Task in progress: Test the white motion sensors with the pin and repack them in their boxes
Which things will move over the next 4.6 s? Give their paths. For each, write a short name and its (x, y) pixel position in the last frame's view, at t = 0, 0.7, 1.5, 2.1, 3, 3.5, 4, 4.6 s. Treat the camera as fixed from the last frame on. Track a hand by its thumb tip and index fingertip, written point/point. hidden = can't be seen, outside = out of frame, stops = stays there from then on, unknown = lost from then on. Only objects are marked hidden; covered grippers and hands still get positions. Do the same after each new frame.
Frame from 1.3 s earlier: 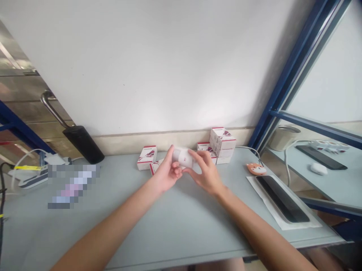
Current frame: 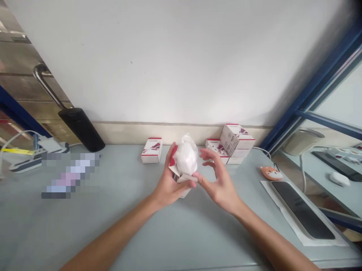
red and white sensor box: (182, 181) (184, 183) (189, 174) (186, 173) (193, 178) (189, 180) (186, 184) (189, 173)
small white mounting bracket: hidden hidden hidden hidden hidden (207, 147) (185, 166) (186, 164)
left hand: (197, 182)/(176, 146) (190, 181)/(177, 144) (181, 168)/(188, 161) (179, 171)/(188, 166) (181, 173)/(176, 163) (184, 175)/(181, 164) (183, 175)/(180, 165) (180, 176)/(189, 167)
right hand: (196, 174)/(200, 153) (193, 184)/(185, 171) (196, 175)/(189, 160) (200, 172)/(190, 167) (215, 149)/(213, 146) (207, 152)/(205, 142) (192, 163)/(184, 166) (228, 154)/(220, 151)

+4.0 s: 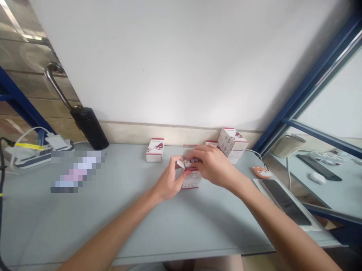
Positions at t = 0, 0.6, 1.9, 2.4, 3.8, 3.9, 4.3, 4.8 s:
red and white sensor box: (192, 176) (193, 168) (194, 166) (195, 166) (185, 156) (183, 154) (167, 147) (170, 148)
left hand: (187, 171)/(184, 162) (184, 171)/(192, 164) (194, 178)/(193, 169) (189, 172)/(194, 162) (167, 150)/(169, 148) (162, 152)/(164, 146) (157, 158)/(159, 148) (160, 157)/(167, 149)
right hand: (195, 160)/(189, 163) (225, 154)/(217, 152) (204, 161)/(205, 160) (203, 163)/(201, 161) (185, 173)/(194, 153) (181, 170)/(187, 152) (163, 159)/(160, 151) (208, 157)/(208, 147)

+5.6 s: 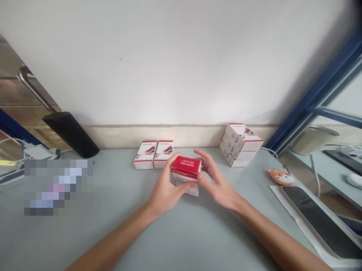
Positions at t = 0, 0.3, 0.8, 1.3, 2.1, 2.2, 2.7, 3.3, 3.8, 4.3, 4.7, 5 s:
red and white sensor box: (186, 175) (185, 174) (190, 174) (183, 180) (191, 177) (189, 177) (196, 182) (185, 171) (184, 169) (178, 181) (186, 171) (187, 173)
small white mounting bracket: hidden hidden hidden (187, 182) (215, 146) (209, 152) (206, 156) (202, 163) (210, 166) stops
white motion sensor: hidden hidden hidden hidden (192, 170) (192, 174) (196, 181) (189, 173) (183, 166) (192, 166) (199, 166) (238, 150)
clear plastic bag: hidden hidden hidden hidden (192, 170) (192, 174) (196, 181) (189, 173) (183, 166) (193, 166) (201, 165) (232, 151)
left hand: (193, 180)/(178, 154) (195, 184)/(179, 152) (197, 188)/(195, 187) (187, 188)/(178, 187) (191, 184)/(182, 176) (192, 186)/(183, 178) (196, 193)/(184, 201) (184, 177)/(186, 180) (182, 176)/(183, 182) (187, 187)/(201, 189) (191, 182)/(207, 168) (189, 162)/(179, 134)
right hand: (197, 174)/(192, 156) (199, 176)/(196, 165) (206, 160)/(208, 162) (199, 181)/(196, 175) (220, 151)/(216, 147) (213, 153)/(213, 153) (227, 148)/(223, 152) (206, 162)/(204, 167) (220, 163)/(217, 160) (196, 170)/(191, 171) (209, 157)/(208, 160) (265, 135)/(262, 140)

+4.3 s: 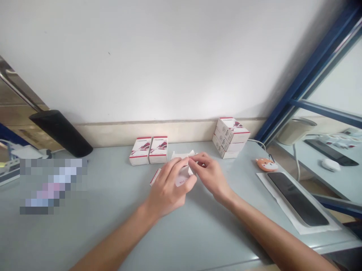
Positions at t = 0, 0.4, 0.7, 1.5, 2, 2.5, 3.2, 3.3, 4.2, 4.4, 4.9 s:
red and white sensor box: (173, 173) (180, 163) (180, 164) (179, 156) stops
white motion sensor: (185, 158) (192, 158) (226, 142) (201, 164) (187, 182) (190, 174) (182, 184) (181, 182) (184, 191) (185, 187) (189, 189)
clear plastic bag: (186, 157) (193, 156) (219, 142) (199, 166) (188, 181) (194, 170) (202, 148) (198, 150) (204, 152) stops
left hand: (181, 178)/(194, 178) (184, 173)/(199, 159) (182, 155)/(172, 129) (202, 169)/(201, 158) (182, 186)/(192, 180) (178, 174)/(192, 174) (175, 176)/(190, 175) (174, 175)/(189, 174) (175, 180)/(191, 191) (176, 178)/(192, 187) (179, 182)/(197, 192)
right hand: (189, 161)/(185, 164) (200, 149)/(200, 152) (248, 127)/(247, 131) (210, 146)/(213, 149) (197, 158)/(195, 157) (203, 151)/(202, 158) (209, 150)/(203, 150) (201, 156)/(196, 153) (234, 129)/(230, 135) (246, 123)/(244, 132) (272, 116)/(268, 128)

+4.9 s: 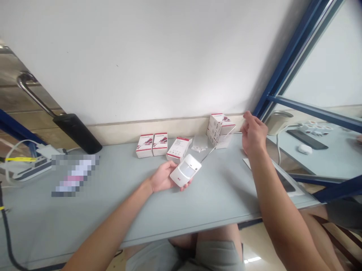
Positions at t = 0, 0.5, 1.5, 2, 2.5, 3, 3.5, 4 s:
white motion sensor: (186, 170) (184, 174) (176, 167) (170, 161) (173, 164) stops
clear plastic bag: (200, 143) (200, 143) (200, 143) (201, 135) (200, 139) (198, 142) (182, 141) (184, 143)
left hand: (178, 166)/(192, 173) (176, 168)/(190, 174) (169, 164)/(182, 165) (164, 157)/(177, 155) (166, 160)/(181, 163) (168, 161)/(182, 163) (169, 160)/(179, 155) (172, 161)/(180, 154)
right hand: (246, 110)/(245, 120) (244, 110)/(244, 125) (188, 150)/(190, 156) (204, 137)/(203, 137) (210, 127)/(208, 130) (206, 128)/(200, 135) (189, 149)/(186, 147) (190, 149)/(185, 151)

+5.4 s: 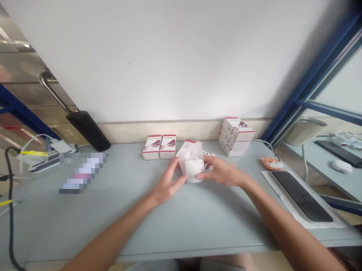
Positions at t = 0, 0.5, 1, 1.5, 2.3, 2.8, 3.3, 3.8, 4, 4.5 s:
white motion sensor: (193, 168) (193, 170) (183, 165) (174, 158) (177, 157) (185, 160) (186, 168) (185, 157) (184, 151) (206, 140)
clear plastic bag: (193, 160) (193, 167) (182, 163) (174, 158) (177, 157) (185, 159) (186, 167) (186, 157) (184, 151) (207, 140)
left hand: (189, 175)/(189, 159) (195, 176)/(192, 162) (184, 163)/(184, 157) (170, 154)/(172, 150) (178, 158)/(177, 145) (183, 170)/(180, 157) (182, 161)/(183, 161) (175, 167)/(187, 159) (173, 145)/(183, 163) (196, 129)/(191, 143)
right hand: (197, 178)/(193, 169) (198, 185)/(193, 179) (197, 183)/(199, 183) (190, 163)/(191, 161) (193, 160)/(193, 159) (199, 155)/(202, 160) (201, 155)/(201, 162) (200, 153)/(199, 157) (199, 159)/(204, 162) (206, 151)/(214, 129)

